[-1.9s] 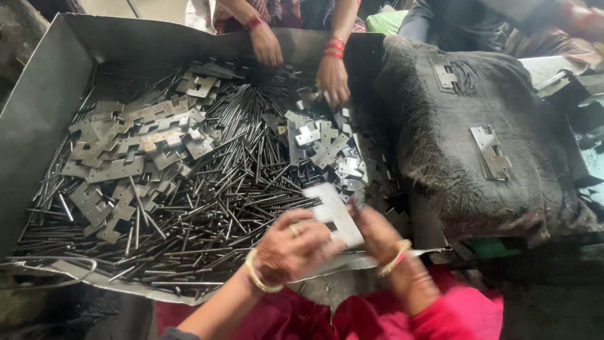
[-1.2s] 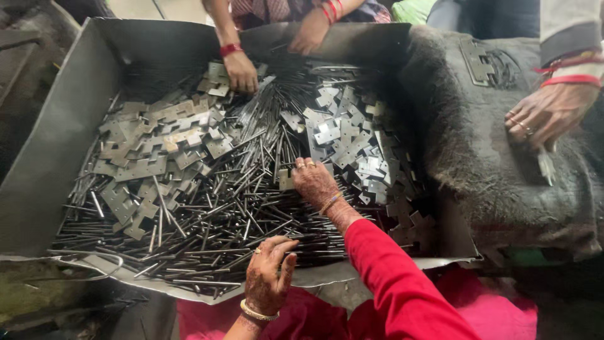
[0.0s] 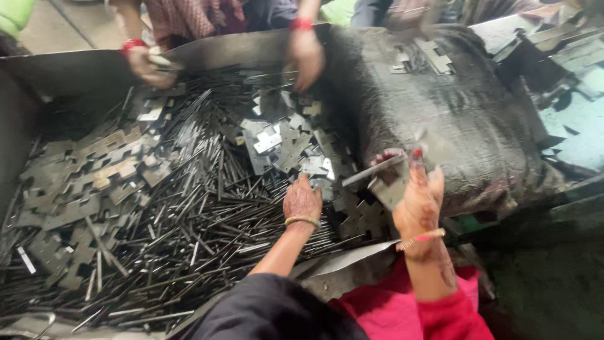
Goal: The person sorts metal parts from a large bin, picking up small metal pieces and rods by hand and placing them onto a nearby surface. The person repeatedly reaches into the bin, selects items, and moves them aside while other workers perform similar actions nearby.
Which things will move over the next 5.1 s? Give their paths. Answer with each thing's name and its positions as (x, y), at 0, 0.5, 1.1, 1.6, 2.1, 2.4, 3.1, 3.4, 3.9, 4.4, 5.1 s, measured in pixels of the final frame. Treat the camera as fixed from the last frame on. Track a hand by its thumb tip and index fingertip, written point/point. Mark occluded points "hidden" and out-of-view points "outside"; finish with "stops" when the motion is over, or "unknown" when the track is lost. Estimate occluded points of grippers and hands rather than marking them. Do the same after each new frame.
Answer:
notched metal hinge plate: (401, 175) (318, 229) (264, 242) (227, 258) (291, 222) (377, 152) (446, 139) (446, 139) (446, 139) (446, 139) hidden
notched metal hinge plate: hidden hidden hidden hidden hidden hidden (228, 257) (279, 174) (284, 200) (372, 216) (298, 235)
left hand: (319, 191)/(307, 180) (252, 196)/(250, 191) (248, 234)/(232, 215) (214, 266)/(214, 247) (137, 214)/(138, 214) (130, 221)/(129, 214) (235, 240)/(248, 245) (223, 255)/(230, 250) (245, 247)/(246, 247) (321, 178)/(327, 156) (264, 217)/(255, 215)
right hand: (407, 154)/(391, 157) (317, 213)/(306, 214) (279, 220)/(266, 221) (246, 258)/(245, 244) (300, 227)/(302, 221) (390, 164)/(400, 167) (287, 211)/(269, 201) (327, 147)/(314, 142) (303, 196)/(305, 192) (373, 209)/(367, 204) (298, 210)/(289, 204)

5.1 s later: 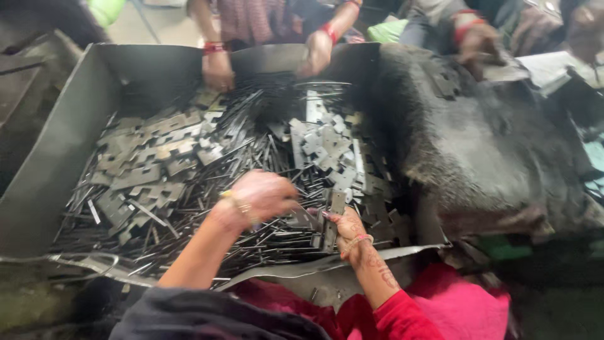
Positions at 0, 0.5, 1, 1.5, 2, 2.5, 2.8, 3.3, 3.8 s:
notched metal hinge plate: (330, 219) (298, 214) (218, 259) (452, 142) (443, 147) (443, 147) hidden hidden hidden
notched metal hinge plate: hidden hidden hidden hidden (281, 258) (256, 194) (331, 175) (356, 210) (242, 247)
left hand: (295, 207)/(286, 205) (299, 212)/(288, 200) (242, 240)/(243, 232) (174, 193)/(171, 195) (287, 205)/(294, 208) (251, 241)/(257, 240) (303, 208)/(305, 200) (306, 183)/(299, 187) (265, 222)/(254, 209)
right hand: (324, 208)/(316, 203) (315, 205)/(305, 203) (283, 257)/(279, 243) (456, 154)/(473, 152) (301, 229)/(289, 204) (282, 195)/(282, 194) (346, 180)/(339, 175) (353, 212)/(344, 207) (287, 213)/(270, 214)

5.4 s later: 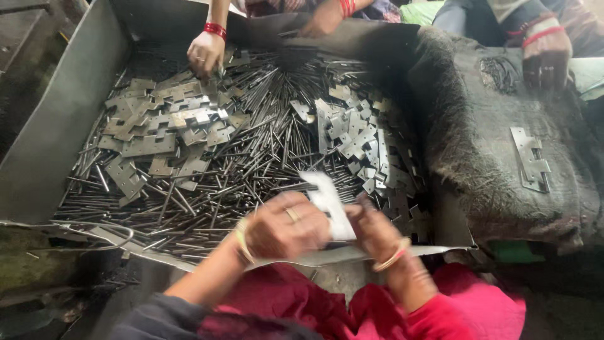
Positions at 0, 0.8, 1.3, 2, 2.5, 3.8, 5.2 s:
notched metal hinge plate: (329, 205) (311, 188) (469, 164) (384, 214) (365, 217) (313, 208) (515, 159)
notched metal hinge plate: hidden hidden hidden (320, 206) (331, 211) (309, 210) (517, 161)
left hand: (320, 227)/(318, 229) (292, 226)/(287, 222) (366, 188)/(359, 178) (305, 203)/(287, 198) (309, 216)/(290, 207) (313, 216)/(308, 211) (311, 259)/(342, 241)
right hand: (362, 201)/(338, 204) (319, 191)/(316, 191) (485, 150)/(476, 148) (381, 201)/(372, 193) (355, 213)/(354, 201) (319, 200)/(310, 198) (335, 214)/(314, 229)

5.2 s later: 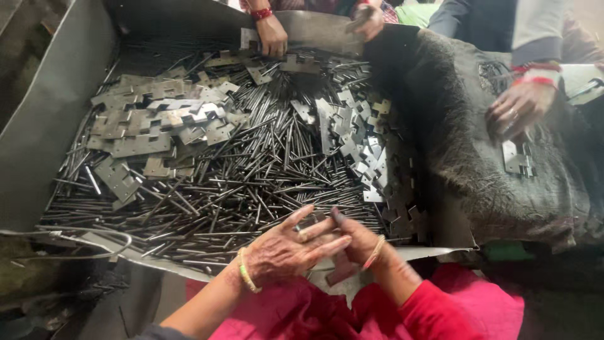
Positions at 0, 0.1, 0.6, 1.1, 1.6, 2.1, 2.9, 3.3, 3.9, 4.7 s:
notched metal hinge plate: (340, 264) (326, 267) (326, 189) (315, 172) (373, 206) (377, 213) (353, 224) (298, 224) (407, 175) (534, 162)
notched metal hinge plate: hidden hidden hidden hidden hidden (343, 202) (352, 197) (298, 224) (407, 175) (534, 162)
left hand: (314, 257)/(347, 238) (303, 278)/(328, 240) (273, 224)/(272, 200) (280, 208)/(282, 199) (317, 150)/(309, 153) (318, 202)/(305, 197) (329, 203)/(322, 197) (294, 225)/(288, 219) (164, 173)/(135, 170) (312, 255)/(346, 233)
right hand: (335, 210)/(313, 226) (331, 214)/(306, 227) (342, 155)/(328, 157) (305, 177)/(310, 173) (375, 197)/(370, 194) (389, 198)/(374, 194) (365, 203)/(345, 199) (312, 189)/(307, 183) (418, 190)/(422, 183) (326, 272)/(311, 265)

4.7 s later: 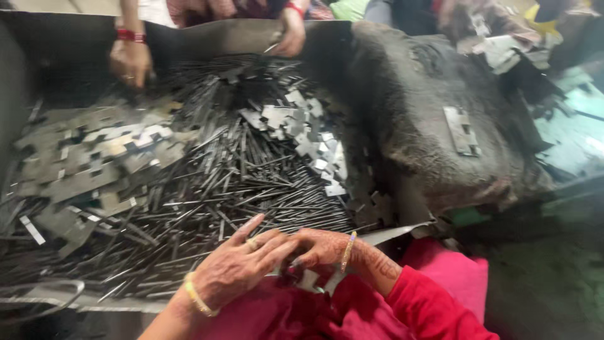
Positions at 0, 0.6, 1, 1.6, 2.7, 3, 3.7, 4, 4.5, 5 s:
notched metal hinge plate: (310, 276) (252, 172) (359, 177) (296, 222) (194, 241) (388, 125) (408, 140) (408, 140) hidden hidden
notched metal hinge plate: hidden hidden hidden hidden hidden hidden (246, 216) (259, 184) (364, 144) (343, 201)
left hand: (272, 264)/(298, 234) (231, 230)/(222, 211) (294, 166)/(306, 148) (250, 193)/(245, 185) (156, 211)/(140, 213) (115, 228)/(105, 221) (205, 204)/(202, 190) (175, 227)/(179, 219) (305, 173)/(303, 166) (292, 184)/(286, 179)
right hand: (290, 276)/(278, 273) (260, 172)/(257, 172) (356, 172)/(346, 171) (310, 197)/(292, 202) (248, 222)/(246, 210) (406, 136)/(413, 133) (250, 201)/(247, 190) (278, 184)/(280, 183) (351, 147)/(351, 143) (344, 188)/(338, 182)

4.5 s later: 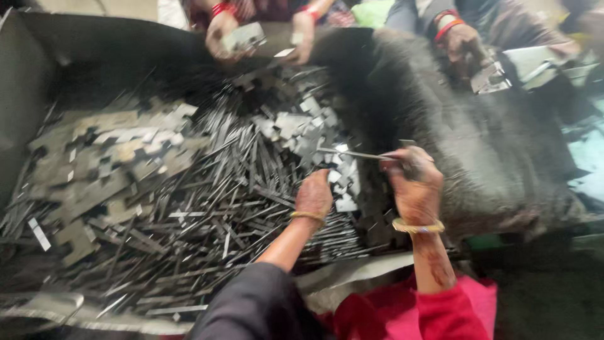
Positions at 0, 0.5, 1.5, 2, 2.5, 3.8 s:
notched metal hinge plate: (406, 162) (370, 217) (194, 275) (457, 139) (489, 165) hidden
left hand: (328, 181)/(327, 174) (313, 191)/(307, 185) (216, 259)/(216, 249) (82, 235)/(66, 224) (178, 213)/(181, 213) (346, 177)/(337, 168)
right hand: (385, 161)/(387, 158) (368, 201)/(362, 194) (235, 238)/(235, 213) (457, 158)/(466, 155) (320, 222)/(314, 181) (415, 206)/(404, 200)

